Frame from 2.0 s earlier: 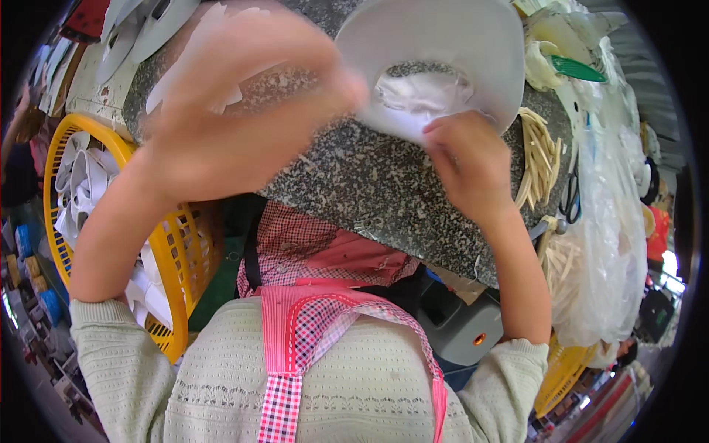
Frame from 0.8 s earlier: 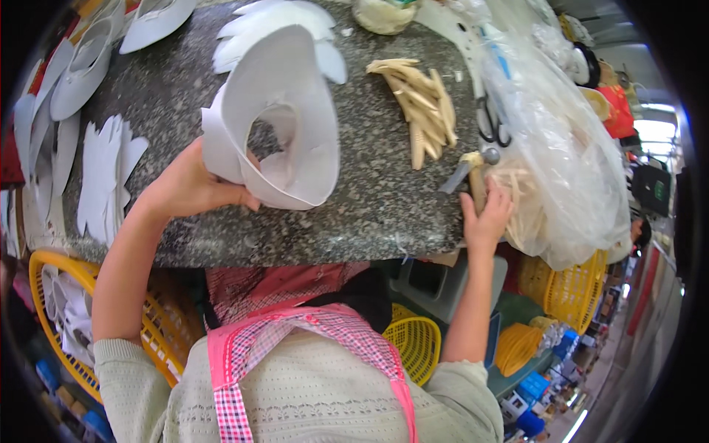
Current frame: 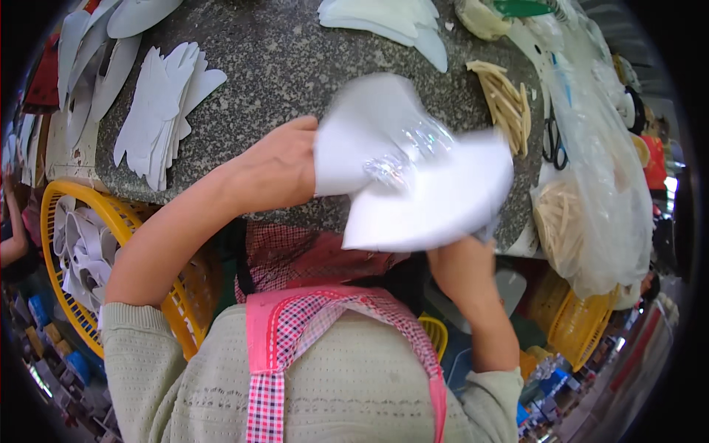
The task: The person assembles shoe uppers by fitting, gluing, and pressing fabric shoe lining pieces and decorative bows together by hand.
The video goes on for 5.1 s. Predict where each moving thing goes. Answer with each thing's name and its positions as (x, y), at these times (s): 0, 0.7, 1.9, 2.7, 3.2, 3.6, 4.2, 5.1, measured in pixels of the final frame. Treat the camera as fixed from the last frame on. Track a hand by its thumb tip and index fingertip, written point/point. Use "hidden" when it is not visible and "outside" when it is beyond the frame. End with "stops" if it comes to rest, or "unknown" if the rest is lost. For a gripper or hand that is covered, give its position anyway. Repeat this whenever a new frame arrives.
white shoe upper with rhinestone bow: (410, 172) (350, 56) (362, 80) (338, 102) (327, 129) (322, 134) (328, 125) (376, 136)
hammer with wooden handle: (485, 236) (537, 188) (532, 195) stops
flat wooden stick: hidden hidden (525, 130) (372, 131) (341, 131) (336, 135) (335, 134) hidden
left hand: (324, 176)/(361, 167) (359, 123)/(368, 101) (310, 114)/(331, 111) (316, 148)/(342, 111) (287, 157)/(309, 135) (291, 163)/(309, 146) (297, 168)/(327, 147) (291, 148)/(328, 129)
right hand: (431, 224)/(442, 214) (537, 199)/(548, 193) (521, 141)/(521, 140) (391, 141)/(387, 132) (365, 130)/(359, 119) (355, 130)/(347, 121) (353, 122)/(350, 114) (372, 137)/(371, 120)

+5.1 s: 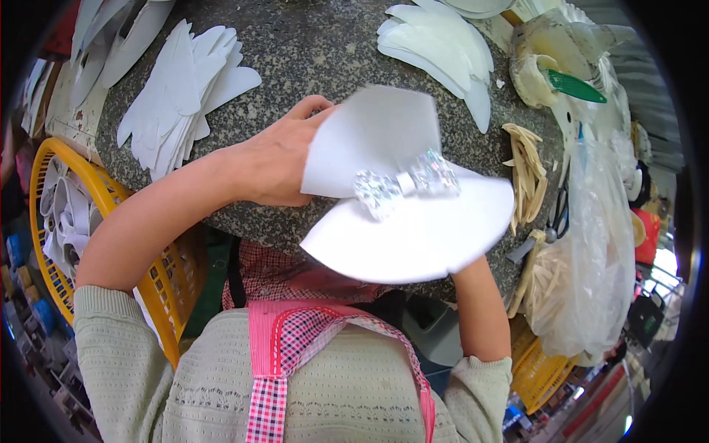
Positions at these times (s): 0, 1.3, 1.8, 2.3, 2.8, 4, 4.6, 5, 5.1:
white shoe upper with rhinestone bow: (404, 188) (394, 129) (491, 174) (489, 182) (489, 167) (470, 168) (460, 181) (449, 173) (435, 171)
left hand: (315, 179)/(358, 170) (341, 178)/(371, 168) (454, 203)/(451, 184) (481, 188)/(434, 196) (481, 113)/(460, 106) (412, 221)/(424, 192) (383, 230)/(393, 200) (405, 207)/(396, 175) (406, 197)/(388, 178)
right hand: (399, 186)/(404, 170) (390, 211)/(393, 178) (501, 242)/(495, 169) (501, 243)/(501, 163) (500, 233)/(505, 160) (464, 198)/(475, 141) (448, 205)/(474, 162) (412, 222)/(443, 176) (411, 218)/(435, 175)

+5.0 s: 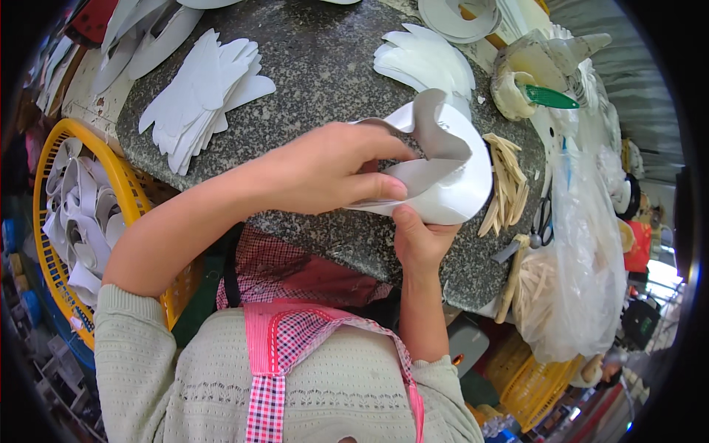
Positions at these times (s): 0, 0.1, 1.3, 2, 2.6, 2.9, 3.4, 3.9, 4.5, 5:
white shoe upper with rhinestone bow: (430, 166) (419, 167) (426, 172) (413, 170) (441, 155) (429, 168) (428, 169) (426, 190) (412, 186) (424, 185)
left hand: (393, 193)/(386, 168) (394, 188)/(379, 172) (384, 220)/(386, 195) (372, 211)/(354, 191) (422, 202)/(436, 165) (396, 204)/(401, 192) (396, 215)/(414, 193) (356, 217)/(371, 206) (395, 189)/(401, 168) (391, 195)/(407, 171)
right hand: (399, 208)/(426, 171) (398, 207)/(420, 172) (418, 201)/(453, 166) (436, 188)/(446, 157) (453, 182)/(472, 156) (457, 201)/(474, 165) (469, 210)/(474, 174) (443, 215)/(455, 173) (411, 213)/(430, 181) (428, 218)/(429, 184)

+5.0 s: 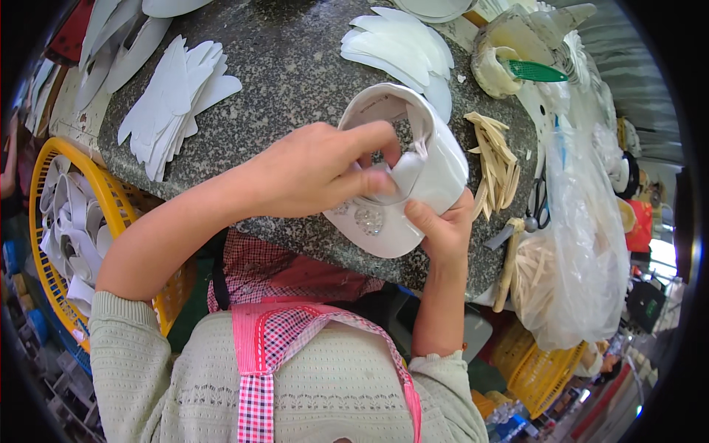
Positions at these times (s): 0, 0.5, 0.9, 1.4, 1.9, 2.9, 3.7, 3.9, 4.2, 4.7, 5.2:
white shoe upper with rhinestone bow: (399, 172) (391, 174) (404, 155) (391, 195) (386, 185) (411, 207) (407, 223) (423, 204) (419, 213) (419, 214) (428, 198)
left hand: (364, 184)/(380, 157) (360, 187)/(364, 148) (378, 222)/(386, 190) (378, 211)/(381, 205) (414, 159)/(393, 167) (442, 178)/(432, 188) (421, 165)/(424, 168) (381, 140)/(392, 126) (425, 210)/(423, 198) (421, 167)/(413, 169) (414, 231)/(412, 189)
right hand: (405, 207)/(405, 169) (442, 187)/(431, 151) (424, 186)/(433, 159) (464, 183)/(427, 149) (415, 199)/(425, 161) (460, 231)/(448, 161) (459, 240)/(450, 169) (482, 241)/(477, 177) (475, 241)/(468, 175) (466, 236)/(465, 175) (467, 222)/(466, 164)

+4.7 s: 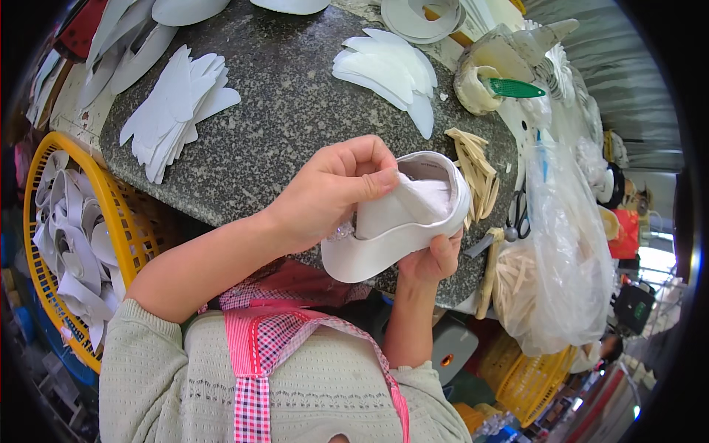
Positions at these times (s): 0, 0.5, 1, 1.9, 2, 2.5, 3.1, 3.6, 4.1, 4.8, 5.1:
white shoe upper with rhinestone bow: (397, 218) (405, 204) (410, 210) (361, 214) (362, 179) (367, 163) (372, 157) (372, 157) (350, 151) (354, 146) (352, 137)
left hand: (397, 175)/(391, 178) (392, 234)/(390, 194) (389, 233)/(382, 216) (348, 260)/(360, 256) (340, 238)/(349, 232) (320, 212)/(344, 192) (352, 178)/(355, 171) (347, 175)/(354, 171) (302, 200)/(323, 182) (325, 173)/(331, 166) (320, 156)/(332, 145)
right hand: (440, 239)/(441, 184) (441, 226)/(442, 175) (438, 227)/(447, 193) (380, 293)/(403, 264) (376, 253)/(398, 243) (372, 229)/(368, 198) (368, 226)/(366, 201) (363, 225)/(365, 194) (357, 216)/(358, 180) (352, 216)/(351, 181) (347, 206)/(350, 182)

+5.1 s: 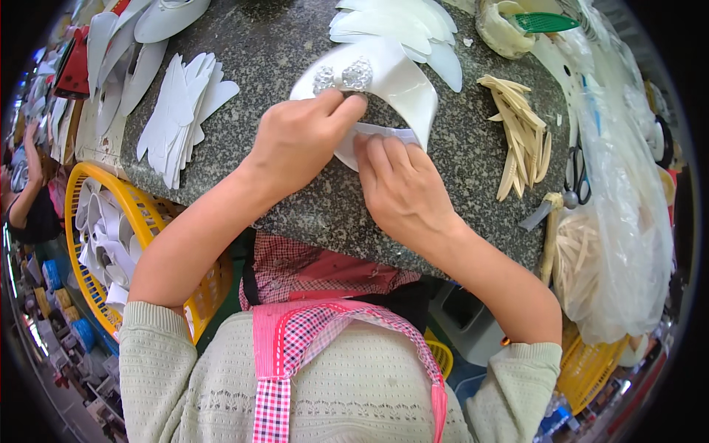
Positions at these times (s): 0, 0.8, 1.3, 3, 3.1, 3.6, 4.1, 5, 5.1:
white shoe upper with rhinestone bow: (368, 102) (408, 111) (404, 112) (410, 117) (386, 93) (329, 135) (313, 109) (332, 107) (328, 108)
left hand: (336, 129)/(346, 114) (388, 161)/(386, 157) (389, 141)/(390, 137) (381, 189)/(381, 171) (337, 169)/(358, 141) (305, 211)/(335, 145) (310, 180)/(319, 158) (311, 189)/(320, 159) (319, 184)/(320, 151)
right hand: (376, 181)/(375, 154) (405, 201)/(404, 173) (399, 203)/(399, 179) (502, 123)/(448, 87) (460, 84)/(415, 54) (380, 192)/(360, 155) (359, 166)/(354, 154) (360, 170)/(353, 157) (357, 157)/(357, 151)

